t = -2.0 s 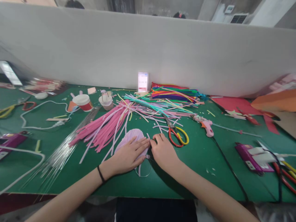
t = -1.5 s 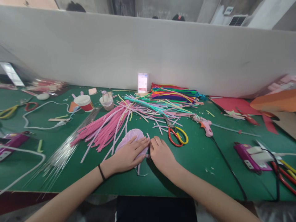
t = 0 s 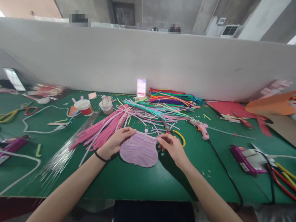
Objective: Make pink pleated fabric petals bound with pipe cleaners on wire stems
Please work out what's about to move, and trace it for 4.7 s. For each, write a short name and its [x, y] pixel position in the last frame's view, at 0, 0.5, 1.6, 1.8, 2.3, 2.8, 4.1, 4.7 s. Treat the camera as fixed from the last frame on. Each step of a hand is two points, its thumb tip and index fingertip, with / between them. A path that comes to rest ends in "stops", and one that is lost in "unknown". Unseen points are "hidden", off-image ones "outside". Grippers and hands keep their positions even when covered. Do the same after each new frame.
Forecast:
light pink pleated petal on wire stem: [139, 150] [138, 169] [135, 168] [136, 169] [136, 168] [136, 168] [139, 164] [147, 144]
left hand: [137, 131]/[134, 135] [134, 156]/[131, 140] [151, 168]/[153, 152] [151, 168]/[153, 153] [152, 168]/[153, 153] [148, 169]/[149, 153] [130, 159]/[130, 147] [142, 128]/[143, 133]
right hand: [160, 138]/[158, 138] [151, 150]/[155, 155] [157, 153]/[157, 156] [157, 152]/[157, 156] [155, 149]/[154, 153] [154, 151]/[153, 155] [152, 146]/[152, 149] [160, 130]/[159, 133]

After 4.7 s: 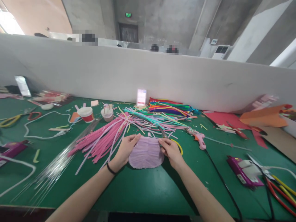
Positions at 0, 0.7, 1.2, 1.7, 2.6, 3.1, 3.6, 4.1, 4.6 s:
light pink pleated petal on wire stem: [146, 153] [145, 151] [148, 159] [148, 159] [150, 149] [152, 147] stops
left hand: [142, 136]/[143, 141] [139, 137]/[139, 141] [149, 148]/[149, 147] [148, 147]/[148, 147] [148, 148]/[149, 144] [151, 154]/[150, 153] [150, 153]/[150, 152] stops
right hand: [159, 139]/[158, 142] [158, 140]/[157, 142] [152, 144]/[151, 144] [151, 145]/[150, 146] [159, 139]/[158, 139] [162, 138]/[162, 137] [162, 138]/[161, 137] [161, 139]/[161, 139] [161, 139]/[161, 141]

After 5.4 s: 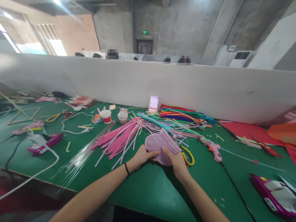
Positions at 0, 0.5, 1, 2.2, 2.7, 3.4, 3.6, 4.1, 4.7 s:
light pink pleated petal on wire stem: [161, 147] [162, 147] [154, 142] [154, 150] [155, 148] stops
left hand: [160, 153]/[160, 149] [159, 149]/[159, 149] [154, 144]/[155, 138] [154, 148]/[156, 144] [156, 146]/[156, 141] [156, 147]/[156, 139] [156, 147]/[155, 139] [157, 148]/[156, 139] [156, 147]/[154, 137]
right hand: [164, 148]/[165, 140] [163, 149]/[163, 141] [157, 153]/[158, 157] [167, 148]/[161, 147] [166, 149]/[166, 147] [165, 151]/[166, 151] [165, 151]/[165, 151] [164, 151]/[164, 150] [163, 152]/[162, 153]

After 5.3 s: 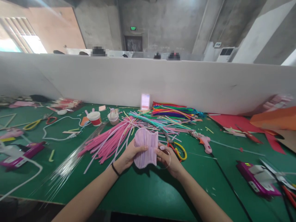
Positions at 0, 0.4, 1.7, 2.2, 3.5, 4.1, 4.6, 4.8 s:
light pink pleated petal on wire stem: [146, 147] [148, 149] [147, 149] [147, 149] hidden [121, 151] [144, 141] [155, 134]
right hand: [156, 151]/[154, 147] [157, 151]/[154, 149] [160, 149]/[156, 147] [157, 150]/[157, 149] [162, 143]/[157, 145] [143, 167]/[136, 170] [156, 146]/[157, 147] [164, 142]/[165, 143]

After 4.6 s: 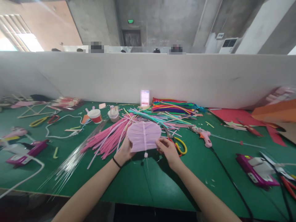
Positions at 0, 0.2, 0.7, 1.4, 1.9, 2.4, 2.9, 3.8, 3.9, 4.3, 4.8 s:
light pink pleated petal on wire stem: [144, 136] [155, 130] [158, 132] [152, 137] [152, 138] [153, 138] [153, 140] [153, 143] [153, 143] [153, 146] [152, 146]
left hand: [134, 129]/[143, 130] [140, 131]/[146, 132] [148, 141]/[149, 138] [151, 146]/[152, 140] [152, 149]/[153, 139] [152, 148]/[152, 137] [152, 151]/[154, 140] [152, 144]/[152, 140] [151, 142]/[152, 139] [152, 144]/[152, 137] [149, 141]/[151, 138]
right hand: [156, 141]/[157, 142] [164, 137]/[165, 138] [158, 142]/[157, 139] [153, 149]/[154, 141] [155, 145]/[154, 140] [154, 146]/[155, 139] [156, 145]/[156, 138] [155, 145]/[156, 136] [156, 142]/[156, 136] [157, 140]/[157, 139] [156, 143]/[156, 140]

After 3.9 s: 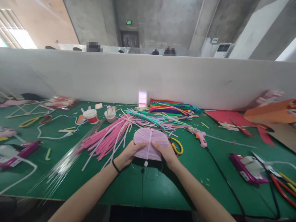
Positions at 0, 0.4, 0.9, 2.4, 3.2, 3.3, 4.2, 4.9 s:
light pink pleated petal on wire stem: [150, 144] [150, 146] [149, 147] [141, 139] [143, 136] [146, 138] stops
left hand: [147, 142]/[149, 140] [149, 145]/[149, 137] [146, 141]/[148, 138] [128, 130]/[132, 129] [129, 128]/[137, 126] [131, 130]/[140, 128] [148, 143]/[148, 139] [148, 143]/[149, 137]
right hand: [153, 143]/[153, 137] [154, 141]/[153, 139] [153, 144]/[153, 141] [162, 135]/[160, 138] [153, 143]/[153, 143] [150, 149]/[151, 149] [146, 154]/[146, 151] [147, 151]/[147, 149]

